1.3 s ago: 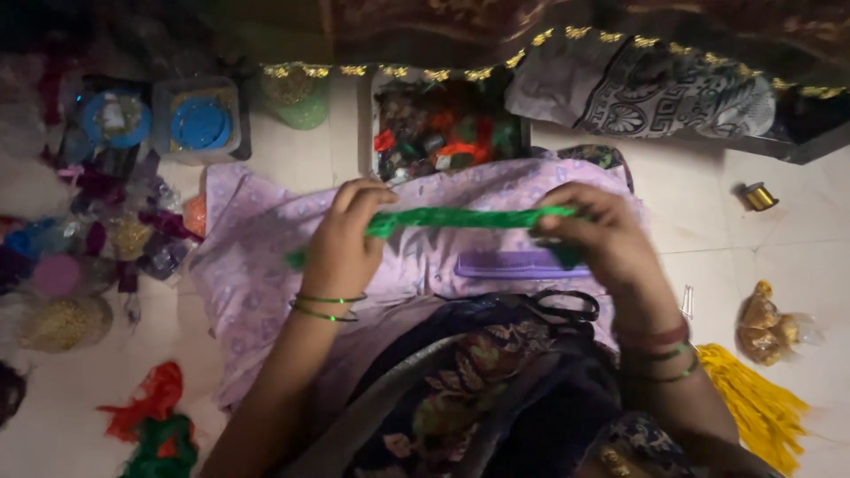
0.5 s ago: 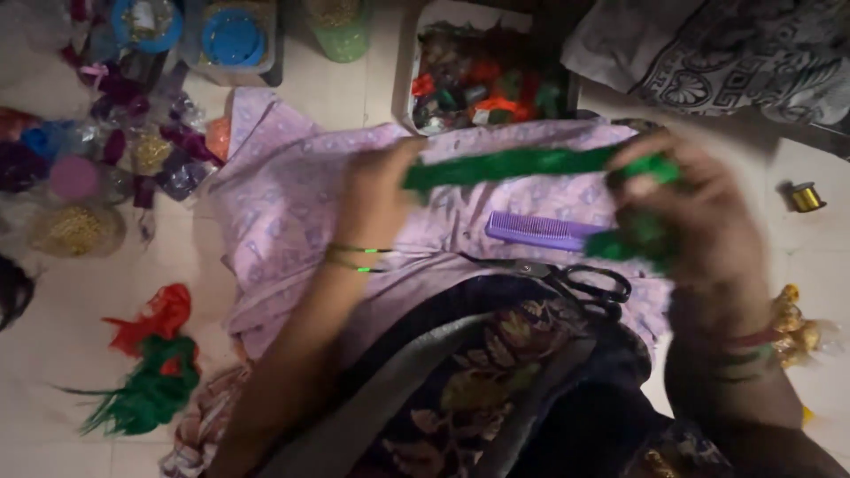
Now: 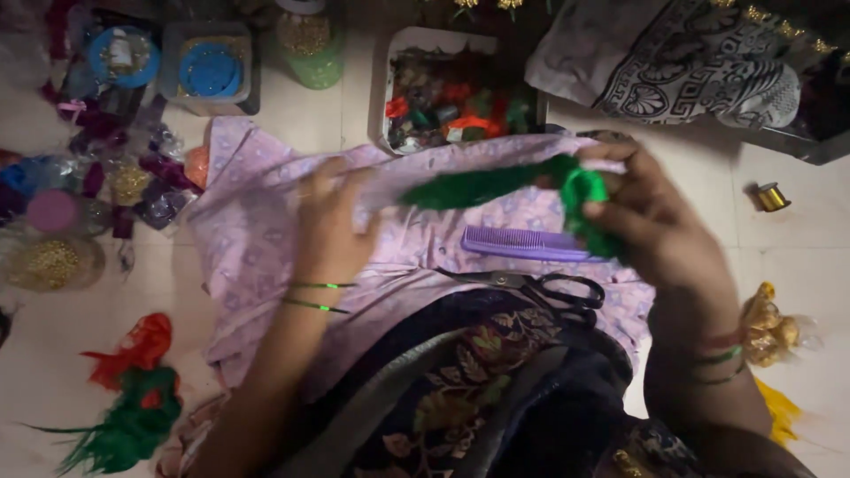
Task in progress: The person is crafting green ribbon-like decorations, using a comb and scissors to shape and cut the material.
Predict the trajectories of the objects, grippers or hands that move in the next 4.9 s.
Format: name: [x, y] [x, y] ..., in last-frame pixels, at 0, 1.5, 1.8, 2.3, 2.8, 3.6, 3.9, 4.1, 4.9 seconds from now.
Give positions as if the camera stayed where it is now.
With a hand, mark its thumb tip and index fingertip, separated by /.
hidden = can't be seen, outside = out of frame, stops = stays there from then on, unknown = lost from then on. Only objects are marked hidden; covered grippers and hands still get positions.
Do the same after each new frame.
bright green thread bundle: [545, 174] [484, 219] [483, 216] [501, 203] [516, 200] [507, 187] [584, 178] [513, 205] [532, 198]
left hand: [391, 220]/[379, 177] [479, 222]/[481, 198] [480, 210]/[466, 199] [481, 199]/[483, 188] [498, 219]/[495, 200] [329, 182]/[328, 157] [390, 194]/[375, 147] [496, 249]/[513, 159] [491, 263]/[513, 151]
right hand: [592, 209]/[584, 162] [518, 228]/[514, 212] [519, 222]/[508, 197] [529, 208]/[527, 190] [540, 197]/[539, 178] [610, 208]/[602, 228] [678, 180]/[655, 201] [528, 234]/[522, 242] [551, 230]/[551, 247]

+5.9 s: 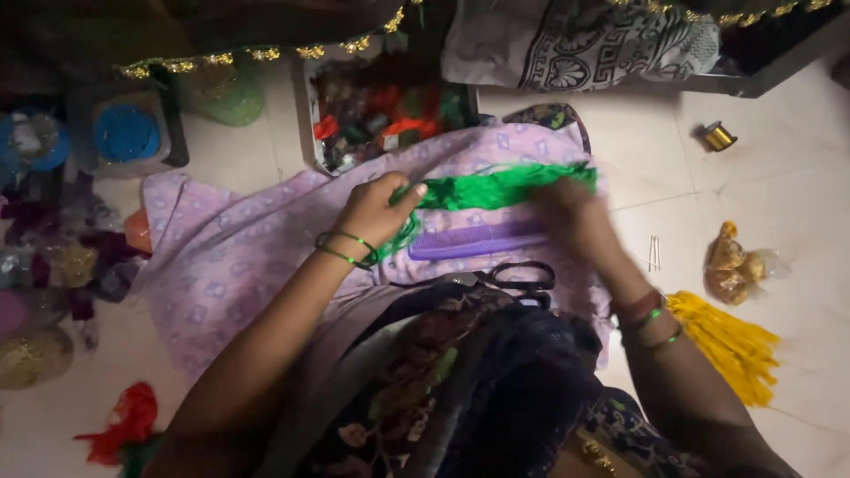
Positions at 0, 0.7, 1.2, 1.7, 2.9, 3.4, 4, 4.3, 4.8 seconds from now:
bright green thread bundle: [471, 193] [452, 191] [470, 210] [472, 214] [477, 223] [474, 220] [478, 230] [503, 245] [496, 241]
purple comb: [481, 240] [623, 197] [515, 233] [613, 190] [688, 172] [663, 167] [668, 166] [607, 160] [579, 196]
left hand: [423, 192]/[406, 193] [403, 182]/[385, 179] [461, 225]/[451, 216] [419, 235]/[423, 210] [430, 237]/[416, 238] [433, 245]/[422, 245] [440, 248]/[428, 252] [462, 260]/[456, 259] [453, 260]/[451, 258]
right hand: [551, 216]/[541, 205] [627, 203]/[612, 203] [529, 265]/[511, 239] [617, 219]/[605, 217] [667, 204]/[667, 207] [653, 197]/[653, 201] [654, 206]/[657, 205] [608, 199]/[615, 196] [600, 216]/[605, 212]

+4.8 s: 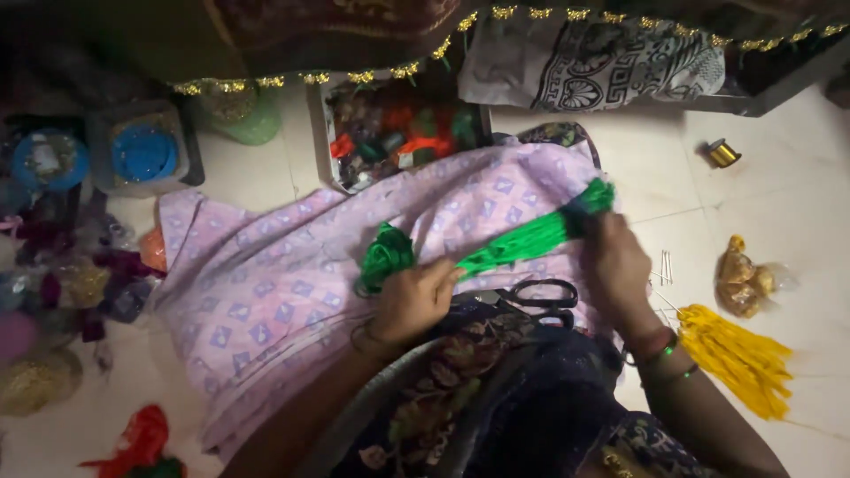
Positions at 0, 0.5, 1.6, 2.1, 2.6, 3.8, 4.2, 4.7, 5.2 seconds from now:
bright green thread bundle: [498, 252] [486, 243] [480, 231] [479, 225] [471, 232] [467, 223] [464, 228] [467, 214] [379, 204]
purple comb: [579, 206] [622, 167] hidden hidden [636, 174] hidden [609, 191] [467, 290] [467, 290]
left hand: [456, 272]/[453, 271] [438, 260]/[433, 261] [412, 241]/[404, 247] [416, 247]/[409, 253] [411, 246]/[406, 247] [401, 239]/[389, 244] [412, 248]/[402, 248] [461, 218]/[427, 208] [309, 110]/[304, 101]
right hand: [601, 224]/[605, 220] [619, 215]/[626, 209] [613, 242]/[617, 226] [608, 239]/[608, 225] [624, 221]/[626, 216] [592, 248]/[591, 237] [614, 227]/[617, 226] [531, 261]/[535, 202] [490, 274]/[472, 253]

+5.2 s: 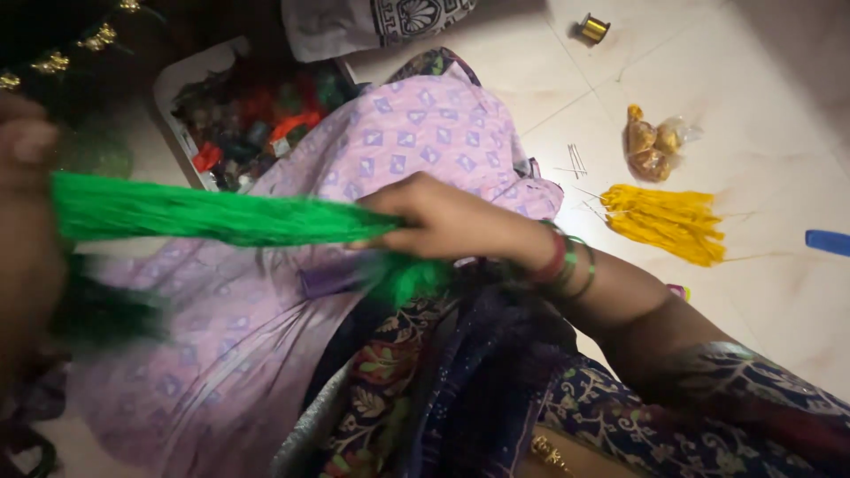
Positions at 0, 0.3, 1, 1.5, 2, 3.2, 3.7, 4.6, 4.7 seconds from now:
bright green thread bundle: [212, 216] [429, 151] [423, 168] [403, 181] [386, 195] [318, 219] [298, 197] [381, 198] [382, 201]
blue comb: [830, 242] [830, 242] [830, 242] [830, 242] [830, 242] [830, 242] [830, 242] [675, 29] [656, 29]
left hand: [64, 136]/[61, 126] [290, 168]/[277, 123] [385, 173]/[416, 209] [377, 172]/[397, 189] [341, 261]/[330, 249] [274, 263]/[269, 247] [232, 251]/[228, 242] [325, 214]/[322, 200] [325, 217]/[321, 201]
right hand: [375, 249]/[352, 232] [650, 226]/[601, 208] [407, 196]/[415, 210] [415, 189]/[418, 165] [452, 115]/[440, 97] [601, 74]/[600, 67] [681, 167]/[738, 133] [671, 114]/[685, 105] [664, 118]/[681, 108]

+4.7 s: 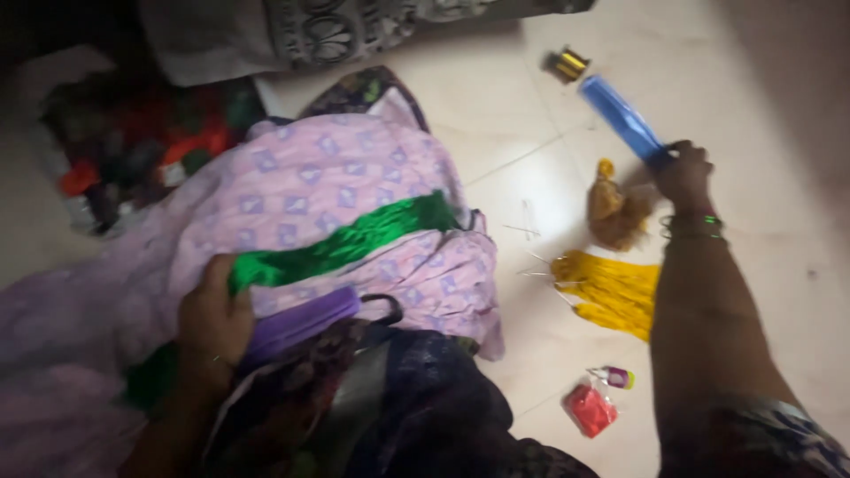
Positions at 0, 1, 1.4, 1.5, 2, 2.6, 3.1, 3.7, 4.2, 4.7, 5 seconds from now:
bright green thread bundle: [316, 259] [283, 267] [302, 263] [304, 263] [285, 264] [265, 273] [266, 280] [277, 278] [260, 283] stops
blue comb: [623, 122] [21, 325] outside outside outside outside hidden hidden hidden hidden hidden
left hand: [243, 280]/[239, 260] [211, 266]/[232, 250] [233, 276]/[245, 269] [247, 284]/[254, 273] [207, 277]/[224, 272] [181, 289]/[198, 285] [190, 298]/[201, 286] [226, 307]/[237, 299] [186, 301]/[198, 293] stops
right hand: [650, 159]/[669, 149] [426, 210]/[433, 196] [410, 213]/[420, 210] [411, 201]/[422, 208] [439, 181]/[448, 177] [419, 209]/[422, 199] [424, 204]/[426, 196] [409, 202]/[415, 196] [482, 172]/[488, 128] [454, 157]/[453, 154] [418, 177]/[421, 167]

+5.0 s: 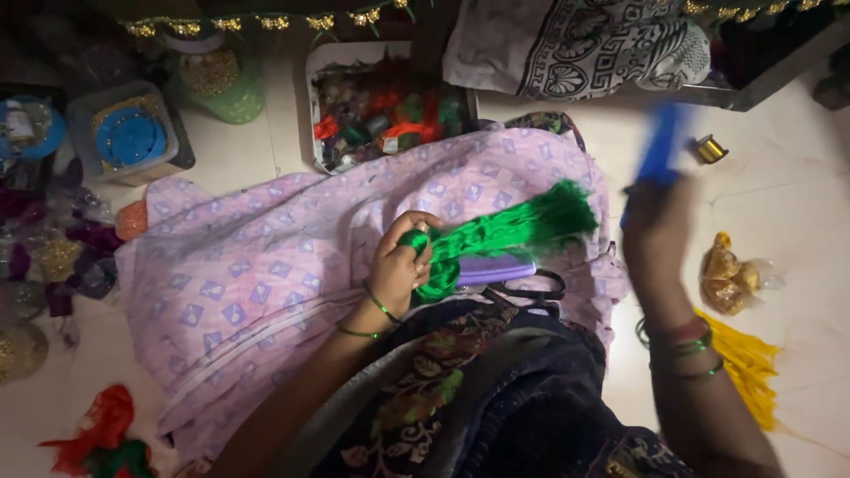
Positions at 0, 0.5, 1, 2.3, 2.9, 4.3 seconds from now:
bright green thread bundle: [485, 235] [503, 227] [486, 232] [480, 232] [482, 233] [487, 227]
blue comb: [660, 157] [634, 174] [695, 171] [522, 197] [538, 182] [611, 163]
left hand: [424, 228]/[438, 228] [455, 235]/[471, 235] [423, 227]/[438, 225] [422, 228]/[436, 230] stops
right hand: [633, 196]/[638, 189] [624, 193]/[630, 199] [680, 202]/[682, 204] [595, 222]/[599, 207] [592, 227]/[599, 209] [607, 224]/[613, 221]

